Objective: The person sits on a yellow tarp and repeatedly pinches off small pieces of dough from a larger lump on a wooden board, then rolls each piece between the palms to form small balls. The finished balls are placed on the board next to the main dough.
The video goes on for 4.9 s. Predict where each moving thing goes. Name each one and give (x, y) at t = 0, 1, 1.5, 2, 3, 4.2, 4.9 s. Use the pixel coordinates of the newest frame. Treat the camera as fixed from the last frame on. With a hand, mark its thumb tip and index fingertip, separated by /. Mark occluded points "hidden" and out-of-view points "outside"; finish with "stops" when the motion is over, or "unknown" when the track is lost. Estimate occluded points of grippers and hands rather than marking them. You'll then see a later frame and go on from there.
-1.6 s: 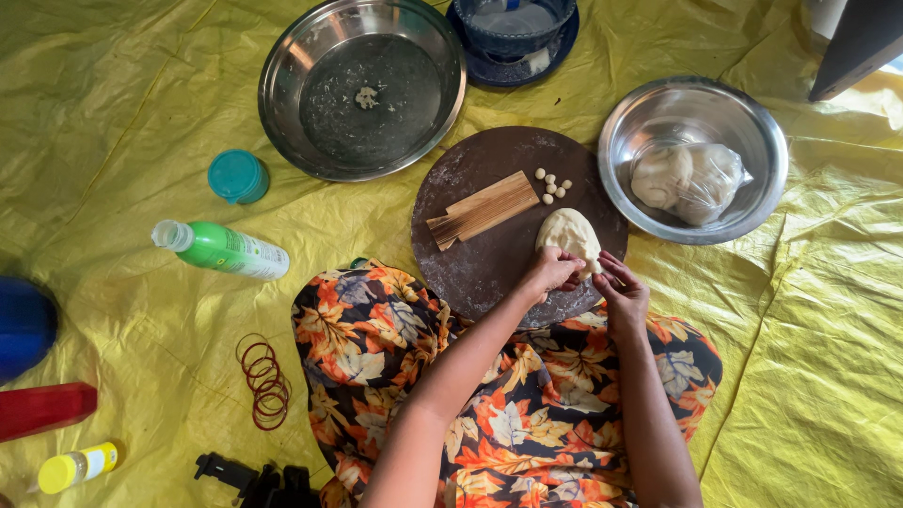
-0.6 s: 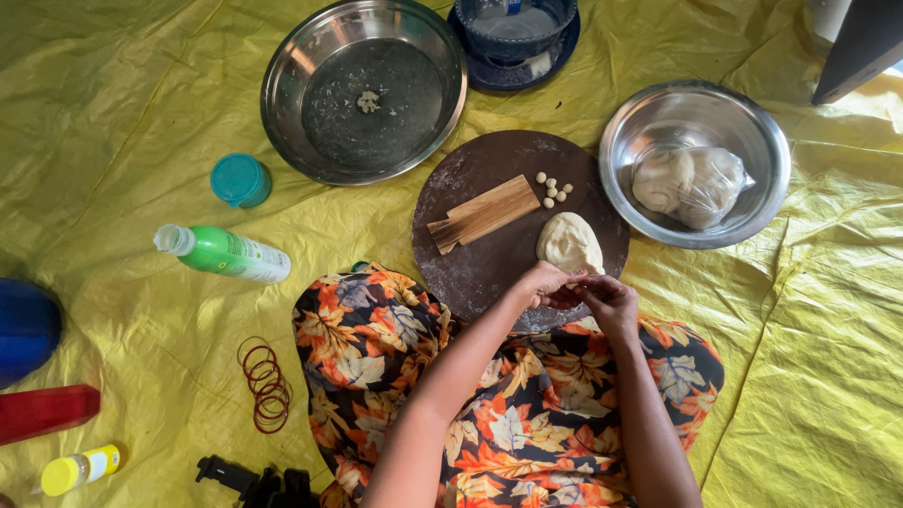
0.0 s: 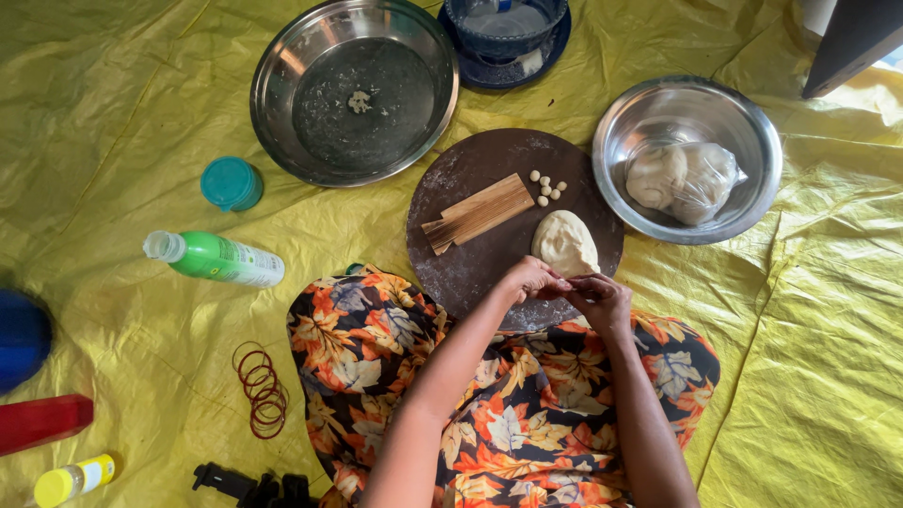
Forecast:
small dough ball: hidden (565, 284) (561, 279) (563, 251) (566, 201) (555, 178) (555, 178)
left hand: (567, 287)/(562, 283) (560, 280)/(559, 279) (554, 275)/(553, 271) (540, 256)/(545, 242) (489, 252)/(493, 238) (562, 278)/(560, 217) (577, 265)/(565, 207)
right hand: (568, 291)/(570, 280) (566, 288)/(567, 277) (584, 273)/(572, 273) (570, 268)/(581, 262) (576, 203)/(567, 189) (584, 253)/(585, 246) (624, 255)/(629, 232)

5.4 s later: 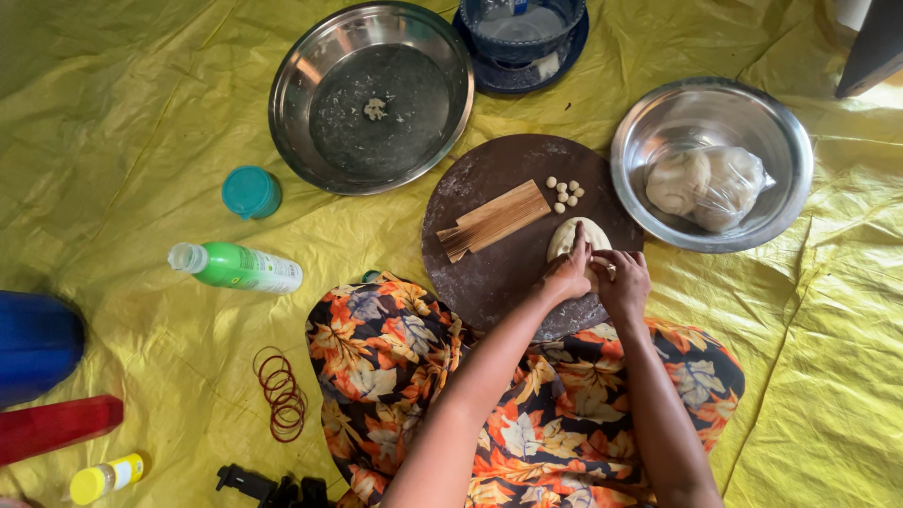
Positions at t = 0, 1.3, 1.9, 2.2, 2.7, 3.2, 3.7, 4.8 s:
left hand: (583, 278)/(581, 220) (612, 274)/(609, 263) (602, 268)/(596, 244) (604, 278)/(603, 265) (595, 267)/(593, 263) (604, 273)/(599, 254) (597, 265)/(594, 258) (595, 274)/(594, 265)
right hand: (592, 264)/(598, 253) (614, 275)/(613, 270) (604, 280)/(605, 266) (612, 273)/(614, 265) (593, 282)/(599, 265) (615, 273)/(612, 263) (606, 278)/(608, 258) (601, 278)/(602, 267)

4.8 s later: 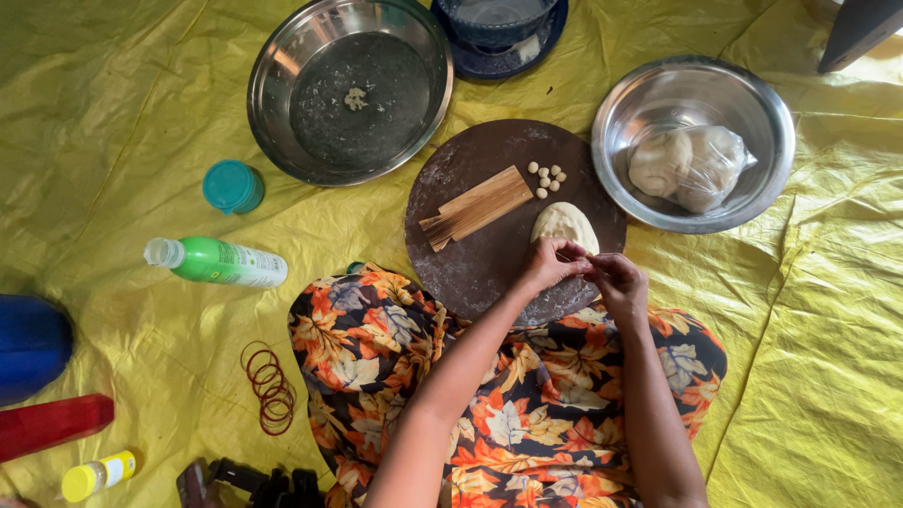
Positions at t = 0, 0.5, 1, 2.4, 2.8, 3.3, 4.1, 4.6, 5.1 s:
small dough ball: (588, 261) (581, 266) (594, 261) (585, 265) (578, 265) stops
left hand: (584, 266)/(583, 257) (581, 267)/(574, 260) (578, 264)/(575, 249) (584, 260)/(579, 261) (580, 255)/(574, 265) (577, 247)/(565, 273) (574, 252)/(571, 267) (572, 258)/(563, 275) (570, 274)/(569, 263)

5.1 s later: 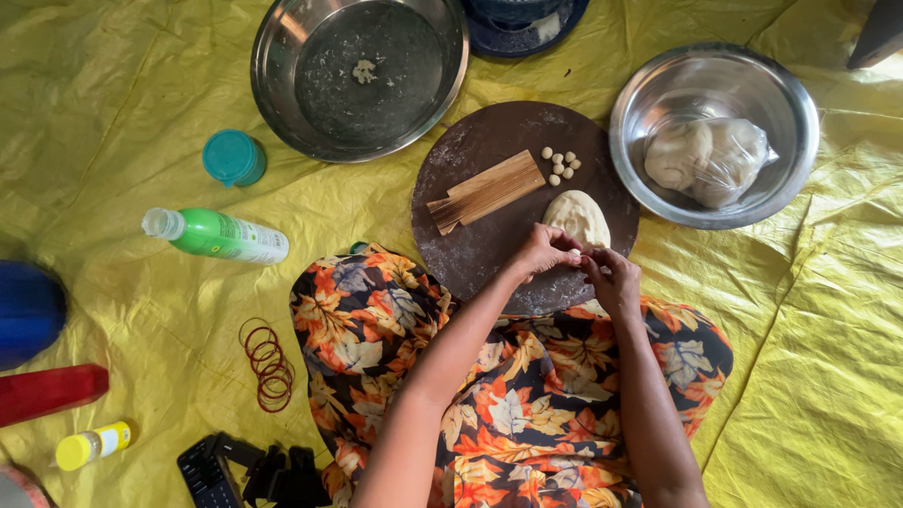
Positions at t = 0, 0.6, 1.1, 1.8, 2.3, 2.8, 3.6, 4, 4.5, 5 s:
small dough ball: (583, 255) (552, 202) (559, 141) (552, 147) stops
small dough ball: hidden hidden hidden hidden (605, 252) (600, 248) (607, 244) (612, 258) (613, 266) (589, 261)
left hand: (578, 260)/(578, 249) (550, 199)/(555, 196) (568, 140)/(559, 138) (559, 198)/(573, 195) (566, 249)/(583, 213) (587, 243)/(586, 224) (574, 243)/(585, 218) (610, 255)/(602, 239) (604, 266)/(605, 256) (588, 258)/(591, 249)
right hand: (585, 261)/(585, 253) (600, 242)/(608, 228) (588, 242)/(596, 237) (590, 236)/(600, 231) (597, 253)/(610, 234) (598, 248)/(604, 243) (637, 254)/(615, 245) (615, 266)/(627, 255) (603, 268)/(610, 262) (591, 273)/(598, 253)

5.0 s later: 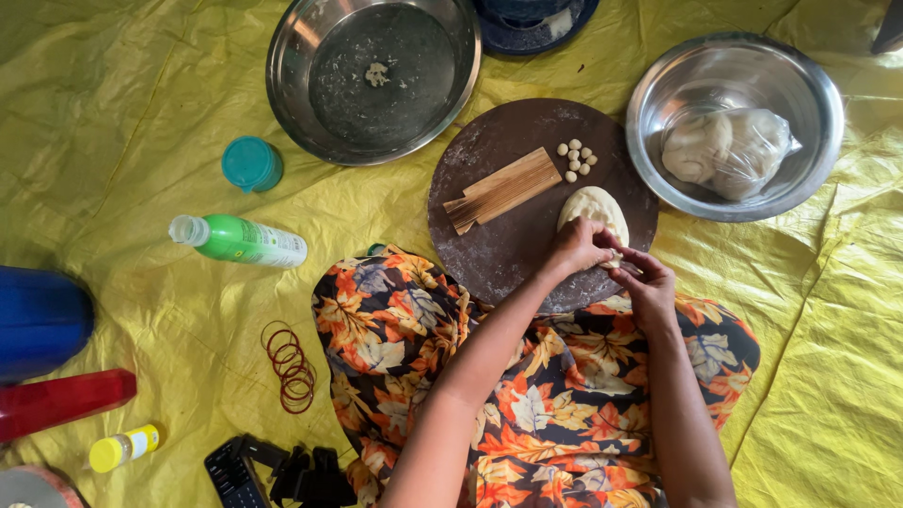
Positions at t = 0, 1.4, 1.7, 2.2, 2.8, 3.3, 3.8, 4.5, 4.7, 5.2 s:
small dough ball: (612, 260) (613, 256) (619, 255) (611, 257) (624, 257) (618, 250) (587, 241) (516, 244) (517, 242) (514, 248)
left hand: (611, 256)/(614, 247) (610, 252)/(615, 247) (614, 254)/(619, 233) (608, 257)/(604, 250) (606, 246)/(600, 249) (611, 257)/(606, 252) (589, 253)/(584, 241) (514, 240)/(521, 236) (517, 241)/(521, 237) (517, 250)/(518, 243)
right hand: (616, 272)/(622, 251) (613, 264)/(620, 250) (624, 261)/(625, 244) (601, 270)/(609, 244) (630, 259)/(634, 255) (634, 249)/(629, 246) (597, 246)/(595, 242) (546, 254)/(551, 241) (525, 251)/(529, 236) (521, 258)/(515, 238)

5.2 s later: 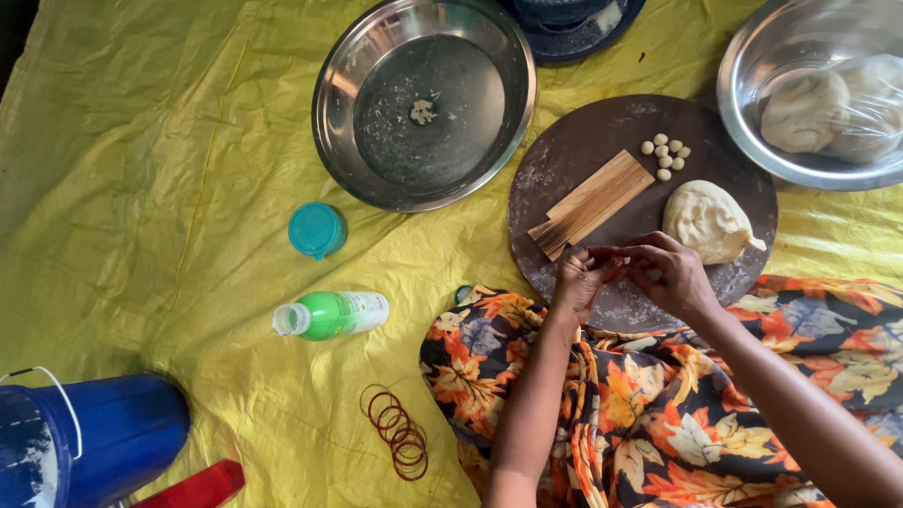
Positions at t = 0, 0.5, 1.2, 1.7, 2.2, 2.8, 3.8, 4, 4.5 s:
small dough ball: (615, 260) (620, 261) (620, 262) (619, 256) (619, 254) (620, 257) (621, 269) (623, 268) (560, 241)
left hand: (617, 259)/(615, 251) (611, 261)/(612, 255) (605, 262)/(605, 257) (612, 259)/(611, 251) (608, 255)/(608, 248) (609, 262)/(609, 249) (621, 269)/(617, 264) (623, 266)/(617, 264) (560, 239)/(556, 230)

